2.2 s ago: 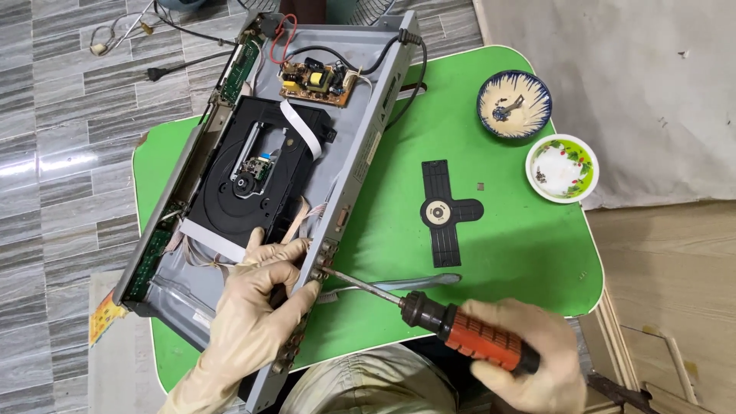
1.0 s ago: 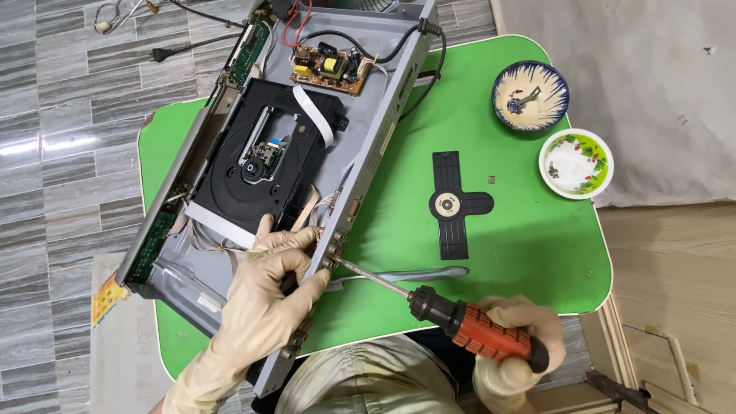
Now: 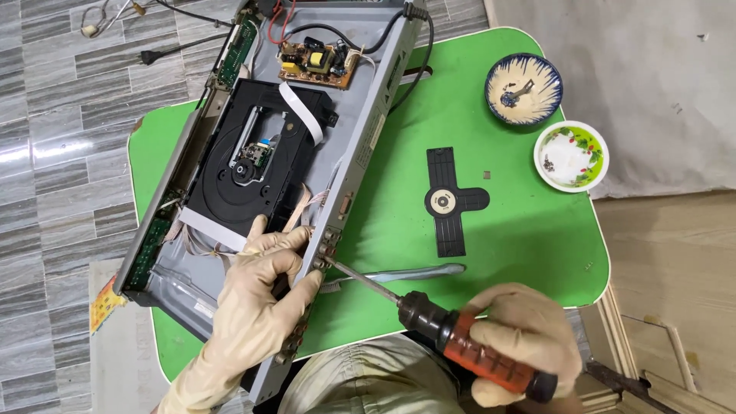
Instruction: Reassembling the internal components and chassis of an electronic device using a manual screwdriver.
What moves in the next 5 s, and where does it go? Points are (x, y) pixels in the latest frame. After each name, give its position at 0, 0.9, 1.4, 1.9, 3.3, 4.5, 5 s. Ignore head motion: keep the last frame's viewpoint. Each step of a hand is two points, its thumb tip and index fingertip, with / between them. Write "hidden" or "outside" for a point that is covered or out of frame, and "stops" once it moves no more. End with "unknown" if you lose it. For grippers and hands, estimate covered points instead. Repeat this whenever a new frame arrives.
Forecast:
orange and black screwdriver: (442, 325) (444, 327) (449, 304) (448, 313) (449, 310) (454, 312) (447, 316)
left hand: (318, 277)/(299, 286) (321, 276)/(303, 285) (323, 272)/(307, 278) stops
right hand: (470, 388)/(477, 332) (468, 374)/(472, 329) (510, 362)/(506, 300) (481, 355)/(492, 322) (465, 328)/(457, 301) (484, 364)/(510, 316) (477, 367)/(492, 342)

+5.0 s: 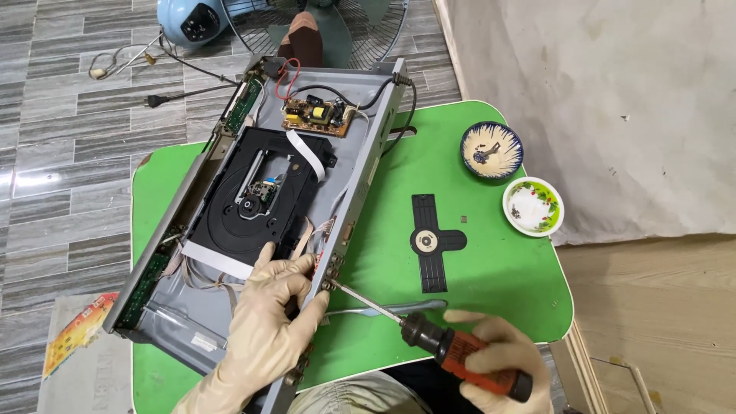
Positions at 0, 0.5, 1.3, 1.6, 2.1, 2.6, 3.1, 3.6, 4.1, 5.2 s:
right hand: (463, 387)/(475, 362) (464, 386)/(466, 357) (465, 357)/(464, 371) (450, 379)/(452, 382) (470, 399)/(464, 346) (457, 377)/(481, 338) (463, 371)/(469, 326) (466, 362)/(477, 328) (469, 359)/(489, 350) (458, 362)/(476, 352)

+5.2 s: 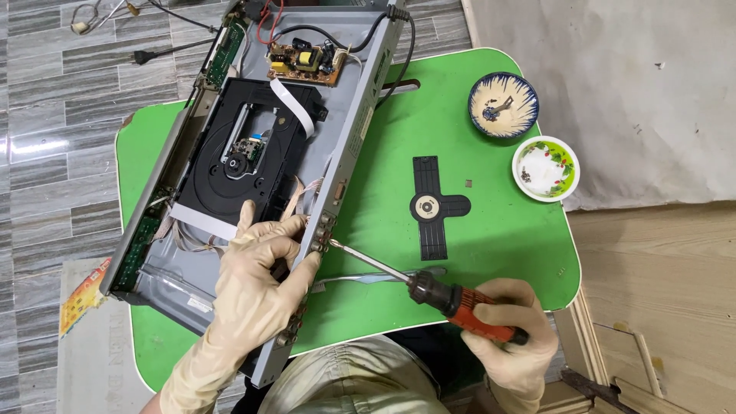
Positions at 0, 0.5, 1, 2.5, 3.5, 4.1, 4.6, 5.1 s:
orange and black screwdriver: (437, 296) (435, 291) (433, 291) (434, 279) (434, 279) (434, 279) (435, 277) (435, 298)
right hand: (462, 326)/(481, 317) (462, 328)/(477, 305) (463, 323)/(478, 294) (484, 307)/(496, 278) (488, 305)/(496, 278) (488, 305)/(496, 278) (488, 305)/(496, 277) (474, 342)/(499, 306)

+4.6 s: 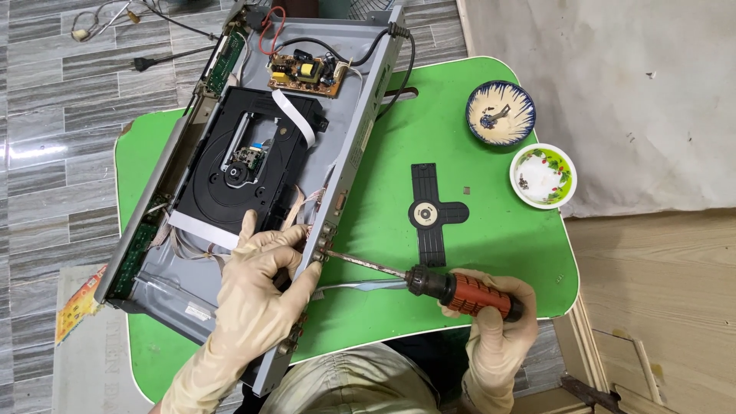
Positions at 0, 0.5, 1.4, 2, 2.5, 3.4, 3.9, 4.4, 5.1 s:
orange and black screwdriver: (432, 284) (433, 305) (520, 323) (444, 257) (421, 239) (416, 243) hidden hidden hidden
right hand: (485, 311)/(493, 284) (471, 349)/(496, 312) (558, 376)/(553, 371) (375, 252)/(348, 245) (340, 250)/(336, 245) (339, 246)/(333, 241) (335, 242)/(331, 234) (338, 235)/(332, 233) (353, 246)/(341, 243)

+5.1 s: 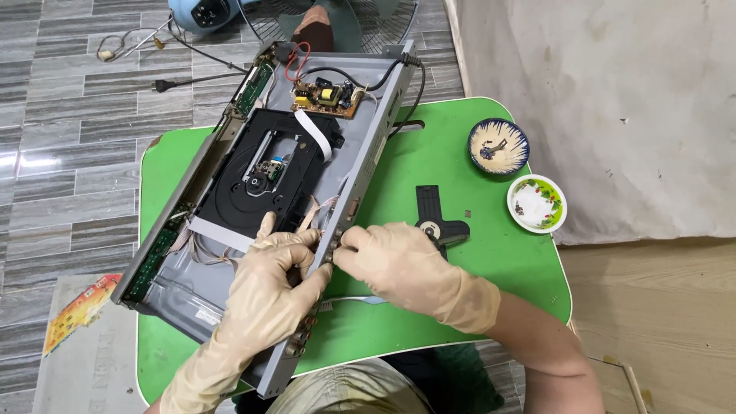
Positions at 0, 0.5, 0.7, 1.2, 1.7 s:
left hand: (329, 272)/(307, 284) (331, 274)/(312, 285) (332, 275)/(316, 283) (342, 280)/(323, 291) (355, 281)/(342, 278)
right hand: (361, 262)/(350, 258) (383, 243)/(378, 238) (514, 161)/(508, 163) (529, 153)/(507, 149) outside/(732, 291)

